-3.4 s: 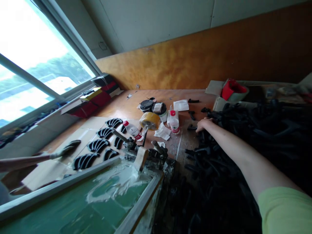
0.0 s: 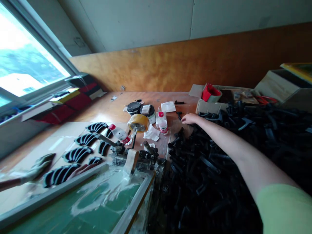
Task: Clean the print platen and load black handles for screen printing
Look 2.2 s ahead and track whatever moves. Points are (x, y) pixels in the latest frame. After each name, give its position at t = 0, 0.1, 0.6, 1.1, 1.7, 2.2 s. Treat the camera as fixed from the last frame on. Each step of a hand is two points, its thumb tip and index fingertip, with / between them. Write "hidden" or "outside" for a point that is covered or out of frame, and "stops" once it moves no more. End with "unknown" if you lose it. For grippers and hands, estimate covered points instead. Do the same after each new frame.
black plastic handle: hidden hidden hidden hidden (187, 159) (168, 158)
right hand: (183, 124)/(182, 123) (176, 122)/(176, 118) (173, 132)/(176, 131) (186, 155)/(190, 155) (188, 167)/(187, 159) (170, 166)/(169, 152)

